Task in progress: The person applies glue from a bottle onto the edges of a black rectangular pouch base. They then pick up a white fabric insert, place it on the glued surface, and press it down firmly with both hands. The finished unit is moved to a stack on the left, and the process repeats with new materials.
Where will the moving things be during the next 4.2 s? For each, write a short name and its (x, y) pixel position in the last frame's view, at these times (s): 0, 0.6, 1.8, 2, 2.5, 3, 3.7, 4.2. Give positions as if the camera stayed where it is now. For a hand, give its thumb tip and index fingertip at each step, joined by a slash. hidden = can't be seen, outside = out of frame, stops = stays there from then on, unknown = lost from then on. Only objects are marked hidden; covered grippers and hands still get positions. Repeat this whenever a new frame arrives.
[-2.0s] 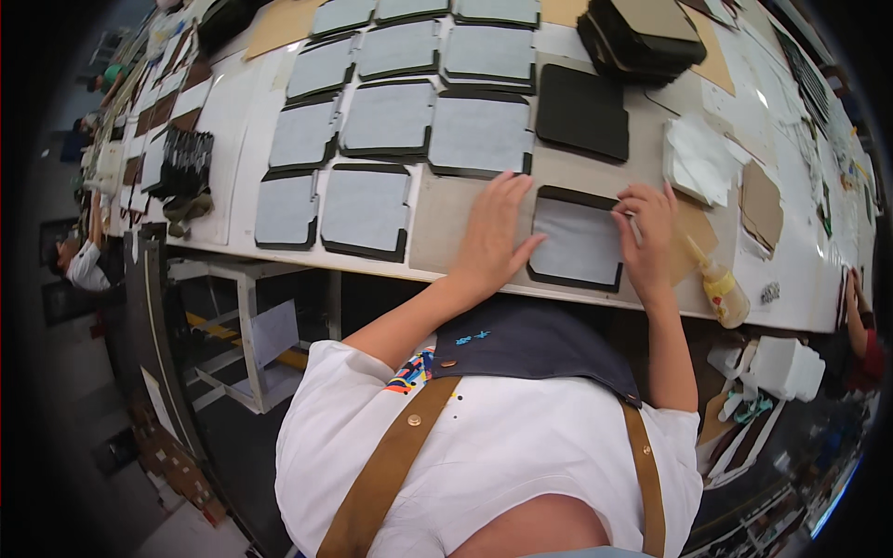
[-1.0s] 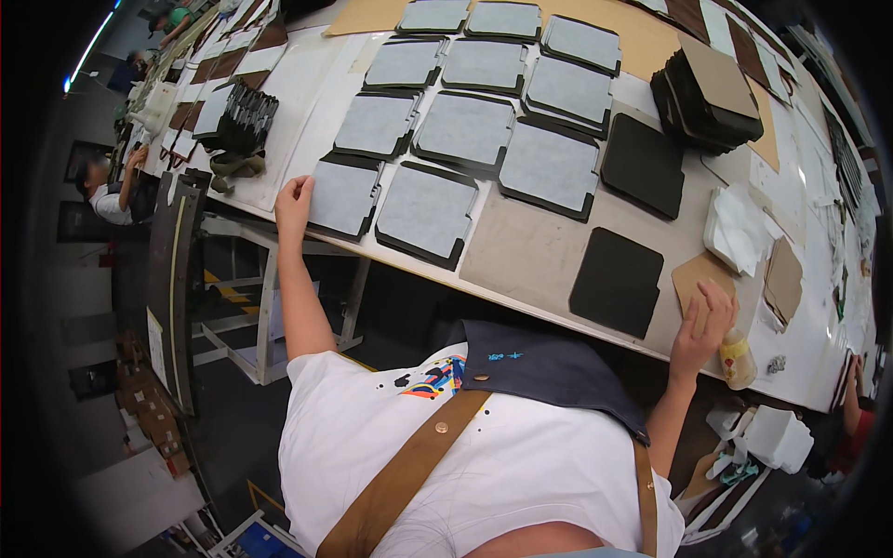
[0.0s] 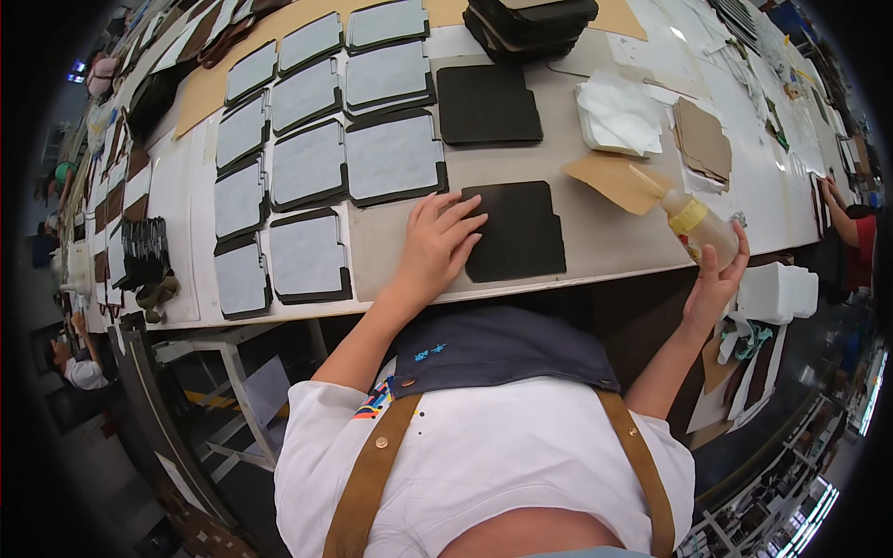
glue bottle with yellow band: (699, 229) (741, 253) (621, 235) (617, 235) (576, 238) (533, 233) (546, 182) (547, 213)
left hand: (473, 235)/(482, 215) (575, 259)/(583, 217) (440, 219)/(437, 216) unknown
right hand: (710, 242)/(735, 223) (746, 269)/(763, 265) (613, 247)/(661, 221) (608, 249)/(656, 221) (563, 254)/(614, 218) (521, 255)/(566, 204) (551, 204)/(570, 137) (555, 235)/(558, 161)

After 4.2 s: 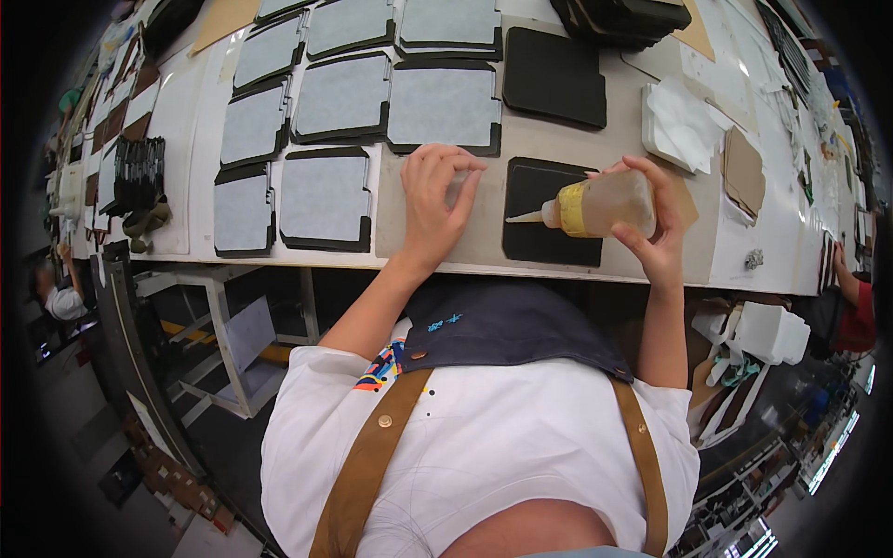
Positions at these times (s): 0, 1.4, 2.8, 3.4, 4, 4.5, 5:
glue bottle with yellow band: (604, 206) (688, 201) (682, 234) (686, 282) (643, 324) (600, 319) (658, 287)
right hand: (608, 232)/(625, 157) (703, 213)/(713, 169) (694, 256)/(707, 194) (710, 301)/(704, 269) (631, 337)/(686, 328) (573, 339)/(652, 324) (677, 318)/(679, 281)

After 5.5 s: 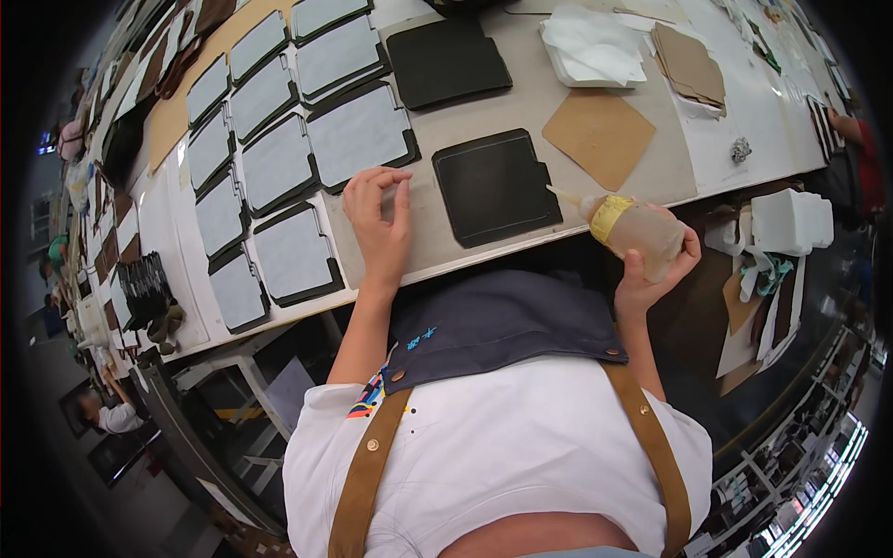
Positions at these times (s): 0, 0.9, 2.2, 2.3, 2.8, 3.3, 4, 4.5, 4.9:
white fabric insert: (594, 46) (594, 46) (493, 198) (503, 198) (500, 192) (498, 189) stops
glue bottle with yellow band: (635, 233) (680, 167) stops
right hand: (629, 247)/(682, 224) (703, 158)/(724, 151) (534, 182)/(526, 168) (534, 184)/(531, 180) (532, 177)/(545, 179) (528, 175)/(542, 172) (530, 174)/(531, 150) stops

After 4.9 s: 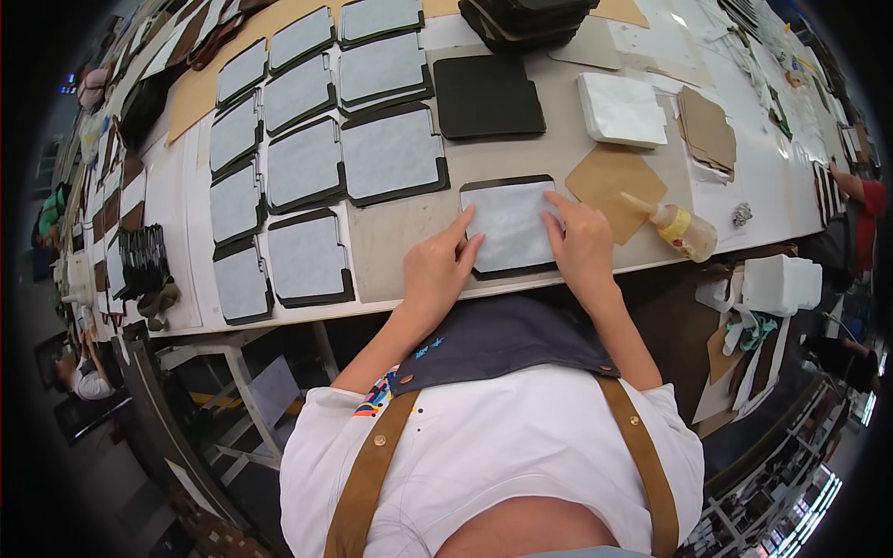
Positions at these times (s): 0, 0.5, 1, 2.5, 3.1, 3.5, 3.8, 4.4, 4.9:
left hand: (478, 240)/(473, 207) (466, 231)/(469, 206) (469, 237)/(467, 198) (541, 315)/(555, 243) (463, 298)/(472, 267) (465, 276)/(471, 252) (511, 248)/(524, 206) (456, 262)/(469, 229) (491, 248)/(475, 191)
right hand: (546, 216)/(548, 196) (548, 219)/(550, 197) (558, 217)/(563, 186) (578, 257)/(571, 240) (533, 279)/(536, 267) (532, 272)/(539, 263) stops

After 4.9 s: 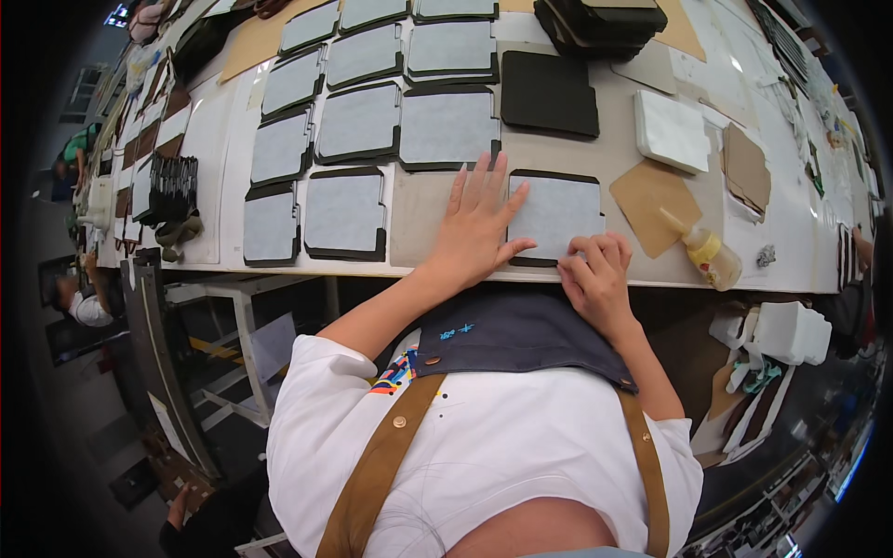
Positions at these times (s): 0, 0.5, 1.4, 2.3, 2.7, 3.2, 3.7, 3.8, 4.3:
black pouch panel: (555, 218) (554, 219) outside stops
white fabric insert: (555, 218) (554, 218) outside stops
glue bottle with yellow band: (713, 258) (713, 258) (713, 258) (708, 261) (751, 267) (669, 240) (663, 241) (662, 241) (638, 238)
left hand: (528, 238)/(523, 180) (495, 218)/(491, 220) outside (452, 143)/(442, 147) (479, 172)/(472, 173) (487, 183)/(482, 183) stops
right hand: (566, 269)/(568, 266) (569, 270)/(573, 268) (611, 245)/(612, 234) (717, 271)/(731, 254) (761, 296)/(760, 272) (665, 252)/(707, 237) (654, 251)/(702, 236) (653, 251)/(701, 236) (622, 251)/(677, 229)

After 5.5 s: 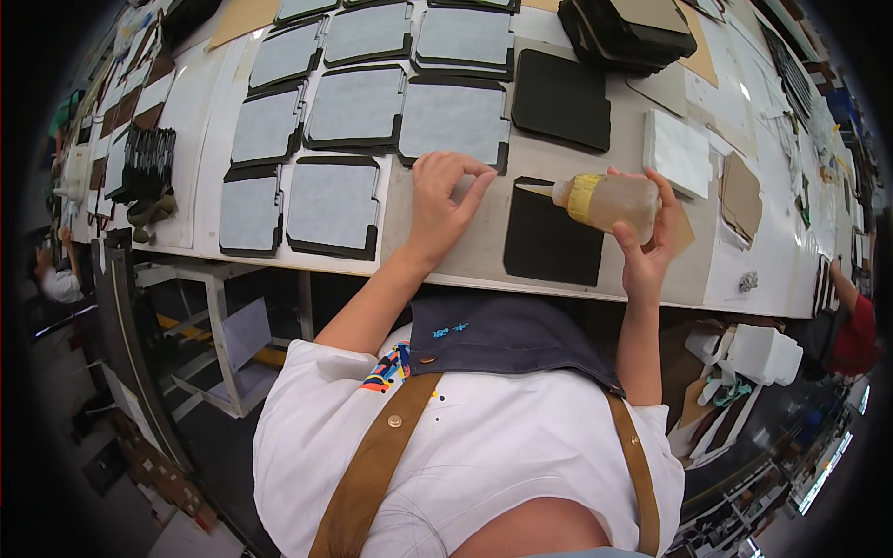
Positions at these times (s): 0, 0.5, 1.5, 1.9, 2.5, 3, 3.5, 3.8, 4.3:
glue bottle with yellow band: (610, 202) (606, 215) (638, 260) (627, 260) (584, 249) (689, 229) (680, 223) (676, 237) (682, 250)
right hand: (615, 223)/(648, 169) (613, 232)/(640, 174) (635, 271)/(679, 259) (616, 272)/(668, 261) (570, 263)/(635, 237) (711, 246)/(718, 217) (692, 234)/(713, 202) (689, 248)/(710, 212) (692, 265)/(717, 225)

